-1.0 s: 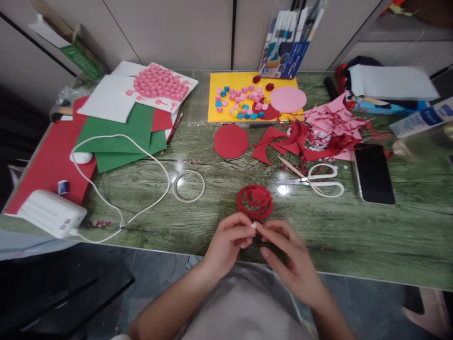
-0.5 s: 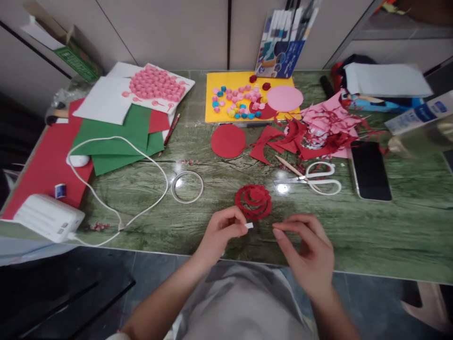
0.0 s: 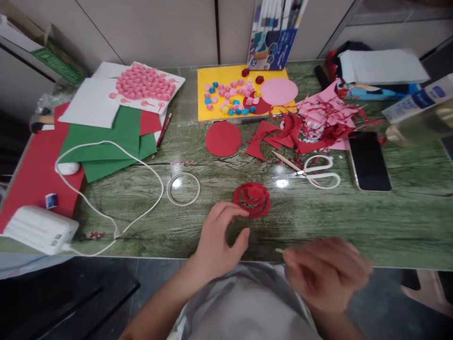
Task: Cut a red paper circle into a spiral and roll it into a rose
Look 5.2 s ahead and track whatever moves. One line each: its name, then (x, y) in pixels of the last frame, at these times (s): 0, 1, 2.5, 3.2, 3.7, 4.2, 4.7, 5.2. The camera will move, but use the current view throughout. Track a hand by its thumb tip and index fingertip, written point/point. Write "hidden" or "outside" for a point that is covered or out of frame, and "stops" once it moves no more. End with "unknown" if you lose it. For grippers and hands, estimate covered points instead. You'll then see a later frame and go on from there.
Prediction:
small white tape piece: (280, 250) (252, 196) (252, 195) (252, 195) (252, 195) hidden hidden hidden
left hand: (247, 227)/(251, 214) (256, 228)/(253, 202) (257, 220)/(253, 197) (257, 215)/(253, 196) (254, 213)/(255, 195) (260, 217)/(255, 196) (264, 224)/(258, 201) (255, 199)/(259, 193)
right hand: (278, 248)/(285, 251) (264, 202)/(254, 196) (265, 200)/(254, 195) (268, 213)/(256, 196) (262, 206)/(255, 201) (262, 209)/(255, 203) (261, 211)/(252, 199) (270, 217)/(257, 207)

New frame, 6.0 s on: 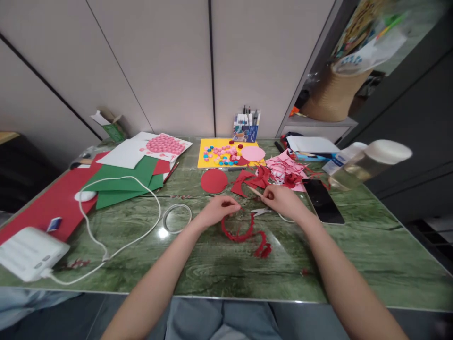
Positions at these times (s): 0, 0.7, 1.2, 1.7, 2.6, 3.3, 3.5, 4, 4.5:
red paper spiral: (241, 232) (240, 238) (235, 237) (241, 221) (238, 220) (238, 225) (238, 225) (236, 228) (233, 226)
wooden stick tool: (259, 195) (268, 224) (263, 212) (259, 203) (244, 237) (254, 209) (261, 204) (244, 218) (243, 217)
small white tape piece: hidden hidden hidden hidden hidden hidden (242, 216) (238, 225) (237, 223)
left hand: (241, 208)/(240, 211) (238, 201)/(235, 206) (237, 201)/(235, 206) (233, 197)/(232, 201) (234, 201)/(233, 204) (236, 204)/(234, 207) (236, 206)/(234, 209) (234, 206)/(235, 209) (232, 201)/(231, 207)
right hand: (263, 199)/(267, 201) (265, 232)/(256, 227) (242, 237)/(242, 228) (250, 208)/(255, 211) (241, 234)/(235, 225) (254, 215)/(251, 208) (251, 210)/(248, 209) (240, 222)/(241, 222) (239, 220)/(244, 223)

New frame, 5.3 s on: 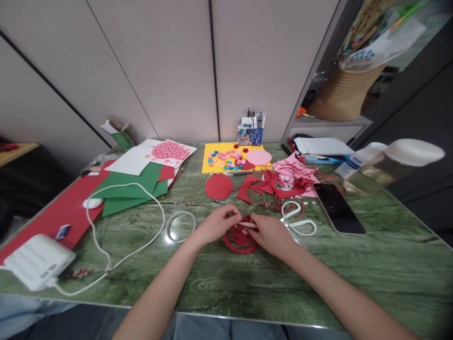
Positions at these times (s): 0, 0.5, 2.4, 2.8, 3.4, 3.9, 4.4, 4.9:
wooden stick tool: (248, 225) (269, 207) (299, 208) (298, 214) (296, 216) (292, 218) (291, 221) (291, 222)
white-handled scissors: (285, 221) (285, 221) (291, 224) (292, 230) (289, 232) (284, 233) (281, 233) (280, 233)
right hand: (249, 228)/(254, 228) (261, 215)/(269, 219) (307, 223)/(296, 219) (313, 231)/(304, 230) (310, 234)/(304, 233) (297, 238)/(295, 231) (296, 242)/(288, 232) (293, 239)/(289, 234)

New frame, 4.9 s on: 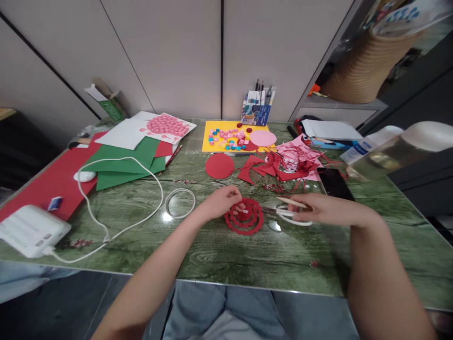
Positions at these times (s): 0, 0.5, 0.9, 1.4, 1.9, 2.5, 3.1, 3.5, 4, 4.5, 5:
red paper spiral: (244, 216) (243, 220) (243, 213) (243, 212) (241, 212) (239, 208) (242, 198) (241, 197) (241, 198) (247, 205) (248, 205)
wooden stick tool: (293, 202) (301, 202) (297, 202) (295, 201) (296, 196) (293, 198) (295, 193) (297, 192) (295, 192) (290, 191) (287, 192)
white-handled scissors: (280, 212) (289, 217) (286, 218) (283, 215) (282, 210) (281, 211) (280, 205) (281, 204) (279, 204) (275, 204) (273, 206)
small white tape piece: (246, 212) (244, 216) (242, 211) hidden hidden hidden hidden hidden hidden (244, 202) (247, 203)
left hand: (243, 197)/(240, 200) (244, 201)/(241, 204) (243, 209)/(243, 198) (244, 211)/(243, 202) (244, 212)/(240, 202) (239, 203)/(241, 195) (244, 198)/(241, 186) (243, 196)/(242, 184) (243, 197)/(242, 186) (248, 200)/(250, 196) (247, 200)/(251, 195)
right hand: (294, 218)/(289, 214) (302, 224)/(306, 222) (302, 225)/(303, 222) (298, 221)/(298, 219) (296, 218)/(295, 213) (294, 219)/(295, 215) (292, 213)/(293, 209) (294, 212)/(295, 207) (292, 213)/(294, 209) (289, 212)/(288, 206) (286, 213)/(287, 206)

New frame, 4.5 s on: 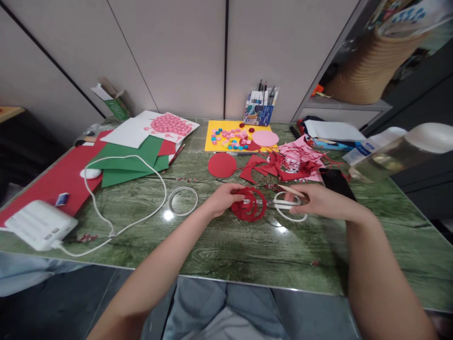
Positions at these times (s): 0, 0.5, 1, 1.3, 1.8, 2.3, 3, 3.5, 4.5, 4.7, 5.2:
wooden stick tool: (292, 191) (289, 192) (287, 192) (281, 195) (289, 185) (291, 182) (285, 176) (284, 177) (287, 178) (287, 178) (290, 181)
left hand: (250, 199)/(252, 195) (249, 198)/(254, 194) (255, 200)/(259, 198) (256, 200)/(261, 200) (241, 188)/(246, 186) (253, 194)/(253, 193) (255, 198)/(261, 201) (258, 207)/(263, 205) (262, 208)/(265, 215) stops
right hand: (290, 212)/(290, 205) (288, 212)/(288, 206) (287, 212)/(284, 205) (281, 213)/(280, 207) (280, 196)/(280, 194) (291, 170)/(280, 188) (270, 183)/(272, 184) (268, 186)/(270, 186) (265, 190)/(270, 192) (265, 191)/(270, 194) (264, 193)/(271, 197)

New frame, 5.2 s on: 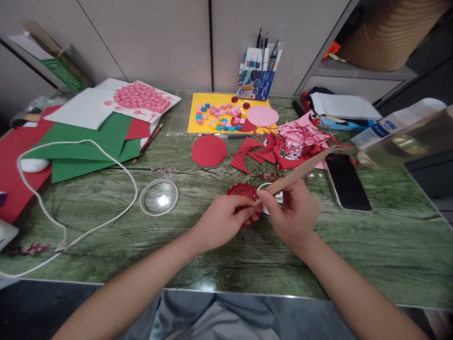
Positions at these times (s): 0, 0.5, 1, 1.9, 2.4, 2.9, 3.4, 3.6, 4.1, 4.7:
wooden stick tool: (294, 176) (306, 170) (294, 163) (276, 161) (271, 164) (272, 166) (274, 163) (272, 163) (286, 167) (295, 166)
left hand: (257, 210)/(261, 220) (256, 206)/(262, 215) (254, 203)/(258, 217) (257, 207)/(261, 214) (252, 202)/(257, 216) (250, 202)/(257, 209) (248, 203)/(257, 210) (248, 203)/(256, 211) (249, 202)/(253, 212) (251, 203)/(257, 210)
right hand: (258, 192)/(267, 197) (254, 193)/(257, 191) (254, 196)/(253, 192) (246, 195)/(252, 194) (245, 200)/(248, 193) (247, 195)/(245, 193) (244, 195)/(247, 193) (244, 196)/(247, 194) (246, 196)/(245, 194) (247, 194)/(249, 192)

